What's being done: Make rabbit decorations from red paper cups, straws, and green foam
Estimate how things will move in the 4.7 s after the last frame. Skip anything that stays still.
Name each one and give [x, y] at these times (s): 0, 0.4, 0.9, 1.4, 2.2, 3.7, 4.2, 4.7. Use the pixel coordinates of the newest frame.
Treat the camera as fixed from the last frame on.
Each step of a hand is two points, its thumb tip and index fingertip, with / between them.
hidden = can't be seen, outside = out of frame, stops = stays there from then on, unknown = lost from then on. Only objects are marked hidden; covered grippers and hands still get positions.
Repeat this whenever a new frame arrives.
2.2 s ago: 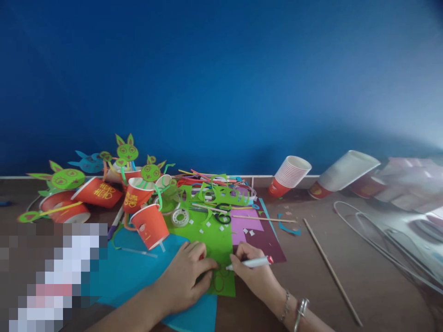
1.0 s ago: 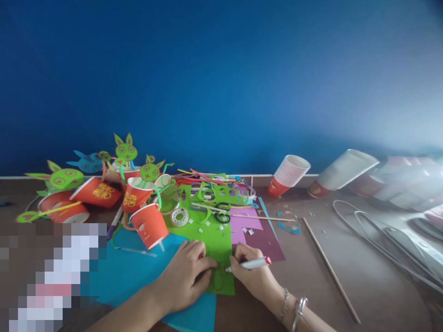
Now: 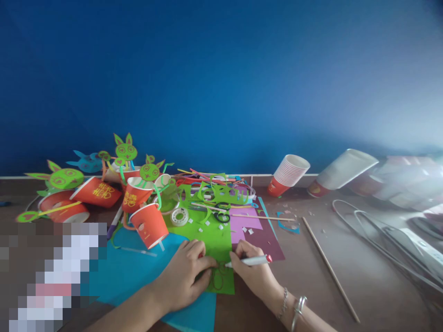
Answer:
white marker with red end: [249, 261] [249, 262] [248, 262] [248, 262] [246, 261] [242, 272] stops
right hand: [232, 255]/[242, 264] [231, 256]/[240, 265] [231, 256]/[240, 265] [230, 256]/[239, 264] [229, 255]/[238, 264] [226, 268]/[234, 274] [225, 272]/[233, 277] [228, 271]/[236, 278]

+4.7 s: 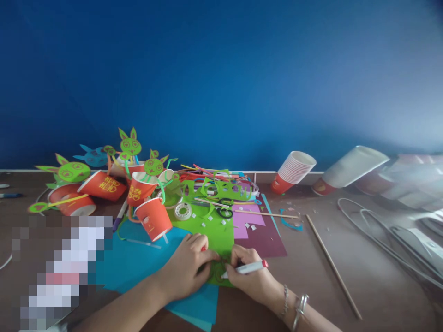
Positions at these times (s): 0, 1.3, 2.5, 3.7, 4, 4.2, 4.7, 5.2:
white marker with red end: [245, 268] [247, 267] [246, 267] [244, 267] [244, 267] [244, 266] [244, 266] [252, 251]
red marker cap: [204, 248] [204, 248] [204, 248] [204, 248] [204, 248] [204, 248] [204, 248] [189, 234]
left hand: [210, 263]/[218, 262] [210, 263]/[219, 262] [210, 263]/[220, 262] [210, 264]/[219, 262] [210, 264]/[220, 262] [210, 264]/[221, 261] [209, 264]/[219, 262] [197, 236]/[201, 233]
right hand: [230, 265]/[238, 272] [231, 263]/[239, 269] [230, 263]/[239, 269] [229, 263]/[238, 269] [229, 263]/[237, 270] [228, 263]/[237, 269] [227, 263]/[236, 269] [235, 241]/[244, 253]

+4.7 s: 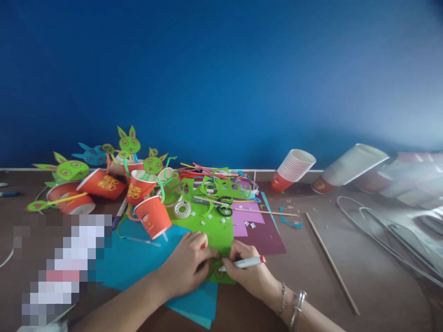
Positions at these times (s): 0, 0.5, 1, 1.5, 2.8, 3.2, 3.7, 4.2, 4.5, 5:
white marker with red end: [243, 264] [252, 248] [248, 262] [248, 264] [253, 240] [225, 252] [222, 258] stops
red marker cap: [204, 246] [188, 232] hidden hidden hidden [193, 234] stops
left hand: [209, 262]/[219, 260] [197, 233]/[201, 231] [204, 252]/[206, 246] [204, 251]/[206, 245] [200, 238]/[205, 241] [196, 231]/[202, 233] stops
right hand: [226, 261]/[235, 267] [234, 239]/[244, 251] [231, 258]/[239, 264] [231, 260]/[238, 266] [235, 231]/[243, 243] [206, 249]/[214, 253] [206, 257]/[212, 260] [205, 258]/[211, 261] [205, 257]/[211, 260] [207, 255]/[213, 258]

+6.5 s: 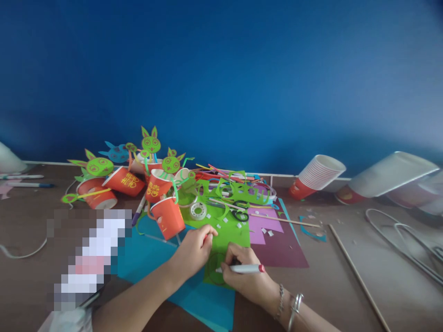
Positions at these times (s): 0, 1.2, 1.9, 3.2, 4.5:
white marker with red end: [241, 268] [248, 259] [247, 260] [250, 259] [247, 260]
right hand: [225, 266]/[230, 269] [232, 255]/[238, 261] [230, 255]/[237, 261] [236, 256]/[242, 260] [229, 256]/[237, 262]

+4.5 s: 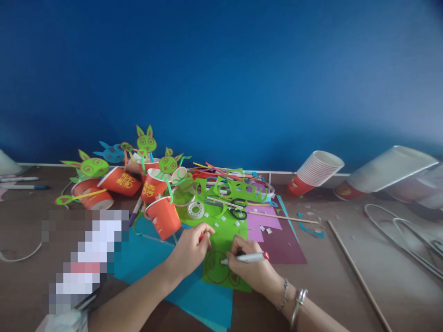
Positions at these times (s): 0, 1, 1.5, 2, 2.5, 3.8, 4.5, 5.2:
white marker with red end: [245, 258] [239, 263] [238, 264] [238, 265] [238, 264] [238, 264] [238, 264] [248, 256]
right hand: [228, 255]/[236, 260] [223, 259]/[229, 263] [222, 261]/[228, 264] [223, 261]/[227, 265] [223, 259]/[228, 264] [223, 260]/[228, 265] [222, 261]/[228, 264] [229, 252]/[236, 258]

